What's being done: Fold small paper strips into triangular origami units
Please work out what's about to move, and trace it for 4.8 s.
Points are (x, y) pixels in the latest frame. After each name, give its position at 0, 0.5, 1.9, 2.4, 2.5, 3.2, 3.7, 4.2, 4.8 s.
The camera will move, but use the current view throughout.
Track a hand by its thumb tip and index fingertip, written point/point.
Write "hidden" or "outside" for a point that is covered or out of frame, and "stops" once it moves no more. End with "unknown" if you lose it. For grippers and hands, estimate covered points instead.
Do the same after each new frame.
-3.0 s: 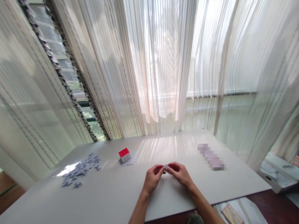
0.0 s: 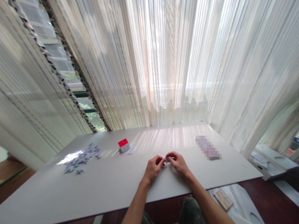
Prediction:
left hand: (165, 161)/(165, 162) (164, 160)/(164, 160) (163, 159)/(164, 160) (164, 159)/(165, 159) (164, 159)/(165, 159) (162, 158)/(162, 155) stops

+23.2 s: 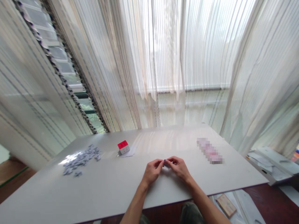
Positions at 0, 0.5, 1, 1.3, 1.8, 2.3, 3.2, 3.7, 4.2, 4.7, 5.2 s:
small pale lavender folded paper: (166, 164) (165, 163) (165, 164) (166, 162) (166, 163) (163, 162) (165, 163) (166, 162) (164, 160) (166, 158) (166, 157)
right hand: (167, 161)/(166, 163) (169, 160)/(167, 163) (167, 162)/(166, 163) (168, 160)/(166, 162) (168, 161)/(166, 161) (166, 163)/(166, 159) (168, 161)/(167, 157) (169, 159)/(167, 161) (167, 161)/(165, 163) stops

